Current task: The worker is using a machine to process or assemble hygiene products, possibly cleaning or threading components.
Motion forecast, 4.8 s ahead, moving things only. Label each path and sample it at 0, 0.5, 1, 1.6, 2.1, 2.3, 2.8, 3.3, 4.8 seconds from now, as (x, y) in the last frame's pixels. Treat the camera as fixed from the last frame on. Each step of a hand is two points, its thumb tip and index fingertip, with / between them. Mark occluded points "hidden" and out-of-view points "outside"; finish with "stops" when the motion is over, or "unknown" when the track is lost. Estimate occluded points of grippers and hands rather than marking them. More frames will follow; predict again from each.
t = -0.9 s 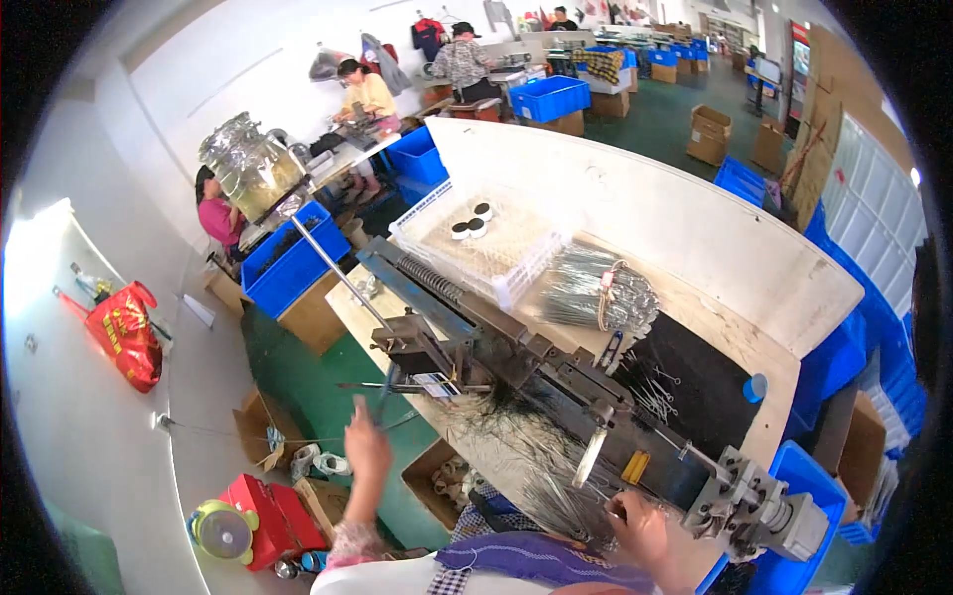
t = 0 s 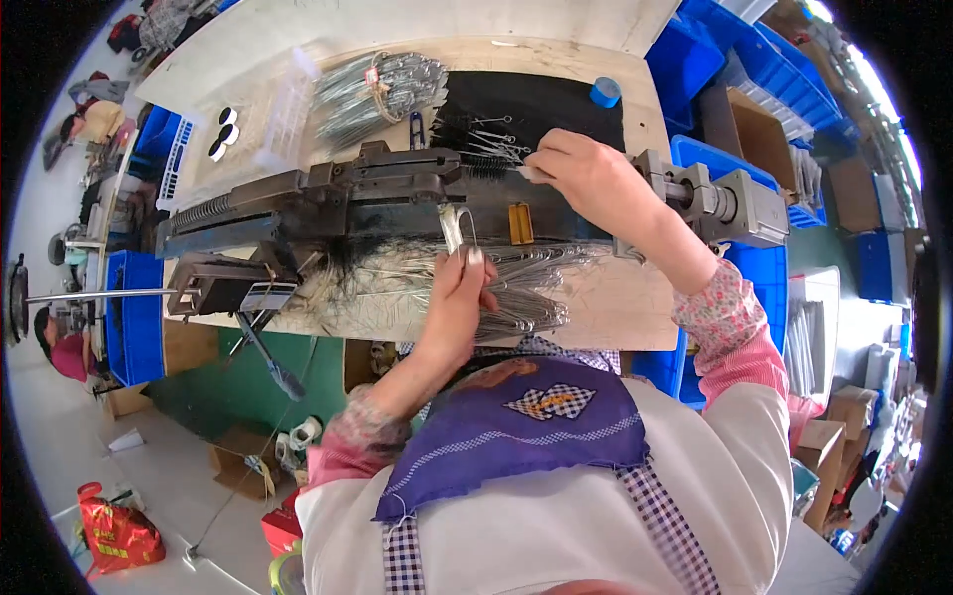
yellow bristle holder: (520, 223) (520, 223) (520, 223) (520, 223) (522, 221) (525, 214) (613, 210) (493, 167) (477, 169)
silvery clamp lever handle: (450, 229) (355, 228) (355, 228) (404, 228) (440, 236) stops
folded wire brush stem: (469, 232) (491, 200) (514, 168) (446, 154) (470, 170) stops
small black twisted-wire brush: (491, 171) (480, 141) hidden hidden hidden hidden hidden hidden hidden
tuft of black bristles: hidden hidden hidden hidden hidden (314, 269) (550, 180) (483, 163) (468, 159)
left hand: (467, 258)/(485, 265) (398, 287)/(420, 286) (491, 178)/(492, 176) (397, 196)/(434, 212) (304, 280)/(323, 279) (302, 272)/(320, 269) (539, 178)/(544, 205) (485, 170)/(503, 188) (413, 172)/(479, 157)
right hand: (548, 176)/(542, 165) (529, 157)/(524, 148) (525, 178)/(524, 161) (457, 167)/(456, 157) (517, 214)/(541, 208) (531, 206)/(540, 197) (611, 190)/(623, 184) (503, 160)/(487, 152) (495, 152)/(484, 147)

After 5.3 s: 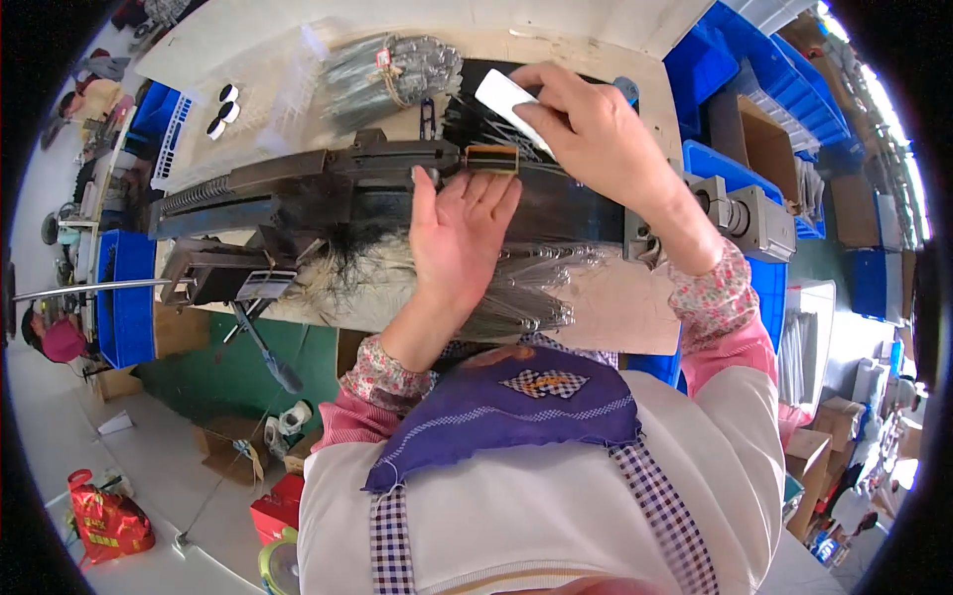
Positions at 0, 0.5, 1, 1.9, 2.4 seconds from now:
yellow bristle holder: (491, 158) (514, 190) (533, 220) stops
silvery clamp lever handle: (458, 233) (458, 233) (458, 233) (458, 233) (465, 194)
folded wire brush stem: (499, 169) (499, 169) (499, 169) (499, 169) (525, 168)
folded wire brush stem: hidden hidden hidden (544, 248) (470, 173)
left hand: (417, 165)/(494, 156) (426, 147)/(493, 156) (493, 251)/(512, 223) (524, 305)/(525, 290) (484, 214)/(509, 233)
right hand: (522, 128)/(513, 108) (515, 179)/(515, 159) (527, 292)/(523, 286) (572, 216)/(560, 212) (571, 179)/(553, 163)

